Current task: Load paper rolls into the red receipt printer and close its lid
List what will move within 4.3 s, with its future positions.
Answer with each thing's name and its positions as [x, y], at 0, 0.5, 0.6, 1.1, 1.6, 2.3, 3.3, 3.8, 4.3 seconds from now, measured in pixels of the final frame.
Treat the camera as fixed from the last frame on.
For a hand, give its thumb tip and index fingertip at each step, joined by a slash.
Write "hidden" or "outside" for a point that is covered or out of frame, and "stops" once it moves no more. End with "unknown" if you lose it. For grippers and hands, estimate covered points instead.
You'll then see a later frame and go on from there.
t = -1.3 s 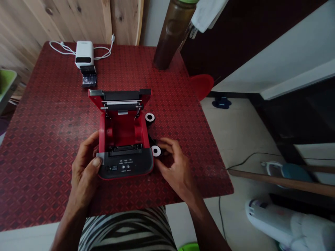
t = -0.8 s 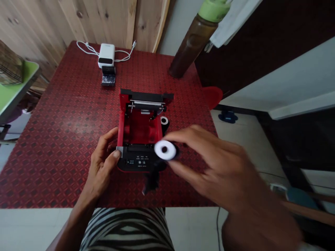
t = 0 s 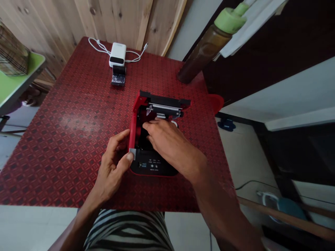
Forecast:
black paper roll with white end: [146, 135] [148, 138] [148, 137] [153, 140] [153, 140] [153, 140] [153, 140] [147, 136] [148, 133]
red receipt printer's black-topped lid: [164, 105] [164, 105] [164, 105] [165, 115] [157, 127] [166, 104] stops
left hand: [132, 150]/[131, 131] [133, 150]/[131, 132] [131, 150]/[130, 132] [142, 95]/[147, 102] [142, 138]/[135, 121] [133, 145]/[131, 128] [134, 148]/[132, 130] stops
right hand: [151, 132]/[142, 135] [156, 144]/[150, 155] [155, 141]/[151, 152] [161, 159]/[153, 157] [163, 160]/[156, 156] [175, 168]/[175, 163] [167, 174]/[174, 161] [149, 135]/[142, 139] [151, 133]/[145, 133]

